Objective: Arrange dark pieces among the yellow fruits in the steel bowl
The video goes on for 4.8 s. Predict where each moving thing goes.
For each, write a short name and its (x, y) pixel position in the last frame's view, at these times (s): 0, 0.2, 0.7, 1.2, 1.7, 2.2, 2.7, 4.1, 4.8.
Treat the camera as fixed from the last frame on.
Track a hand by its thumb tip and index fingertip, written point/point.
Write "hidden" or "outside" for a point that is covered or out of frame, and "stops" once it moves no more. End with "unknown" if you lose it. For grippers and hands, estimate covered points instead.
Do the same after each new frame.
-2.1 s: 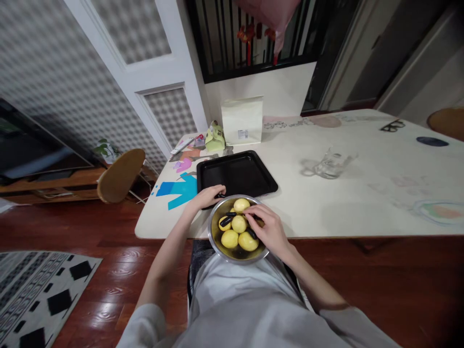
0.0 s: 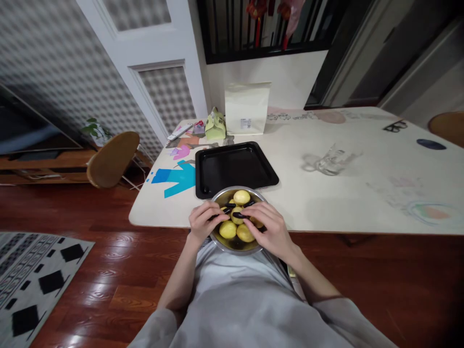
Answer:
left hand: (229, 215)/(223, 215) (225, 216)/(223, 216) (224, 219)/(224, 217) (214, 220)/(222, 215) (213, 216)/(222, 213) (219, 217)/(226, 215) (220, 209)/(228, 211) (223, 218)/(233, 210) (217, 218)/(226, 204)
right hand: (246, 218)/(239, 216) (240, 224)/(234, 223) (237, 226)/(232, 226) (236, 226)/(232, 225) (231, 225)/(228, 224) (228, 229)/(222, 225) (242, 223)/(236, 220) (227, 230)/(221, 228) (255, 210)/(250, 208)

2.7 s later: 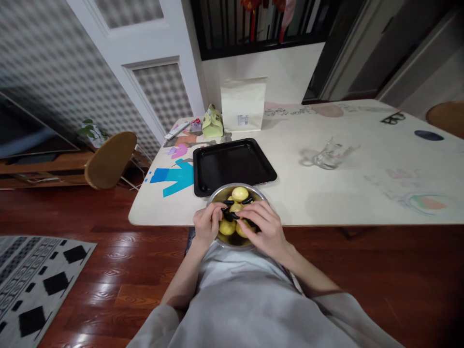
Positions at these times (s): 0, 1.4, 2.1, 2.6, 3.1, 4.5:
left hand: (218, 207)/(226, 208) (221, 215)/(231, 207) (215, 215)/(224, 201) (218, 214)/(226, 201) (217, 214)/(225, 200) (231, 202)/(235, 201)
right hand: (241, 219)/(234, 217) (226, 227)/(219, 225) (253, 206)/(248, 205) (250, 206)/(247, 205) (248, 206)/(242, 203) (245, 200)/(241, 201)

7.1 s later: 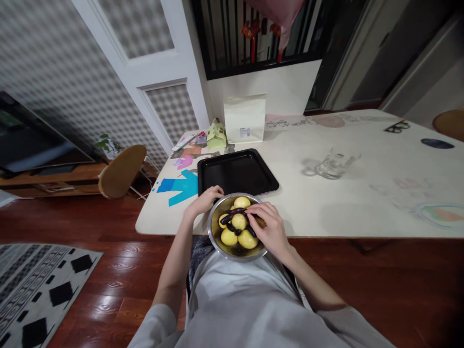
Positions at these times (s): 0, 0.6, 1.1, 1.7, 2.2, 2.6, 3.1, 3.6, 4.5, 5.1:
dark oblong grape: (217, 200) (231, 218) (237, 227) (243, 231) (246, 236) (244, 235) (245, 235) (245, 235) hidden hidden
left hand: (219, 200)/(226, 204) (235, 221)/(238, 217) (251, 228)/(247, 230) (243, 234)/(251, 230) (251, 240)/(252, 234) (241, 238)/(242, 228) (239, 244)/(232, 205) (244, 242)/(240, 205) (241, 237)/(244, 212) (239, 235)/(249, 218)
right hand: (250, 214)/(245, 214) (256, 210)/(250, 210) (258, 206)/(253, 207) (261, 207)/(255, 208) (256, 225)/(251, 227) (257, 224)/(251, 225) (262, 218)/(256, 211) (248, 242)/(245, 207) (253, 236)/(246, 217) (255, 235)/(247, 225)

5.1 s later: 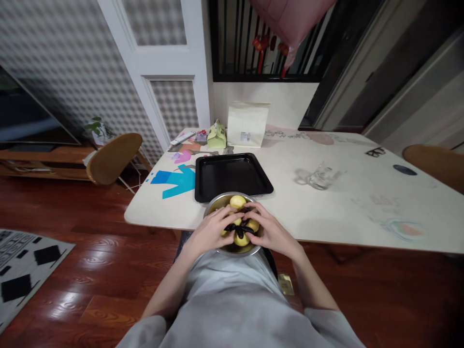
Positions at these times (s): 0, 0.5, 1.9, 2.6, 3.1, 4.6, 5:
left hand: (233, 232)/(244, 216) (230, 233)/(243, 212) (242, 232)/(242, 210) (236, 225)/(244, 212) (237, 229)/(241, 211) (208, 187)/(209, 190) (215, 218)/(214, 211)
right hand: (248, 233)/(242, 222) (247, 233)/(242, 222) (230, 187)/(229, 185) (237, 193)/(236, 196) (250, 238)/(251, 239) (216, 189)/(216, 189) (217, 192)/(215, 189)

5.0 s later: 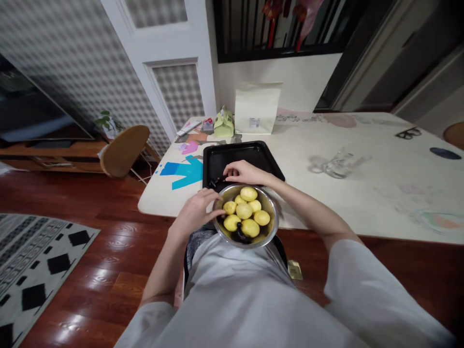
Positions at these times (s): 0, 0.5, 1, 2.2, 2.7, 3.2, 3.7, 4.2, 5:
steel bowl: (245, 216) (245, 216) (245, 216) (245, 216) (245, 216) (245, 216) (244, 221) (251, 197) (257, 147)
bunch of yellow lemons: (245, 212) (245, 212) (245, 212) (245, 212) (245, 212) (245, 212) (245, 212) (252, 193) (259, 151)
handful of dark grapes: (242, 236) (244, 236) (242, 241) (240, 237) (235, 218) (220, 173) (218, 181) stops
left hand: (224, 209)/(223, 202) (227, 214)/(231, 214) (216, 178)/(218, 177) (245, 251)/(248, 200) (239, 220)/(240, 196) (223, 169)/(223, 168) (223, 176)/(225, 176) (223, 163)/(226, 160) (267, 166)/(244, 138)
right hand: (226, 183)/(224, 180) (251, 239)/(238, 240) (244, 238)/(234, 241) (247, 240)/(235, 240) (240, 225)/(232, 217) (222, 176)/(216, 170) (258, 198)/(257, 197) (267, 178)/(268, 186) (272, 143)/(269, 138)

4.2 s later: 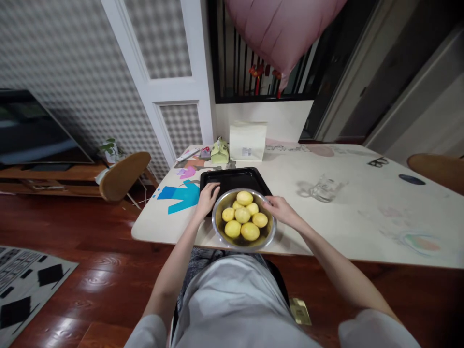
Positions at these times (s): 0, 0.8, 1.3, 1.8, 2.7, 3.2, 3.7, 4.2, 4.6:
steel bowl: (244, 219) (248, 174) (248, 173) (248, 171) (262, 162) (270, 172) (242, 239) stops
bunch of yellow lemons: (244, 216) (249, 177) (248, 178) (247, 179) (249, 184) (239, 182) (245, 183) stops
left hand: (218, 187)/(221, 185) (259, 190)/(237, 165) (257, 193)/(236, 167) (256, 196)/(236, 170) (249, 199)/(238, 177) (238, 192)/(238, 182) (209, 195)/(211, 195) (224, 215)/(230, 216) (237, 228)/(238, 230)
right hand: (259, 202)/(261, 209) (262, 170)/(259, 165) (260, 169)/(256, 160) (257, 172)/(252, 161) (272, 171)/(266, 157) (293, 172)/(289, 164) (251, 213)/(249, 210) (252, 199)/(249, 196) (248, 201)/(247, 192)

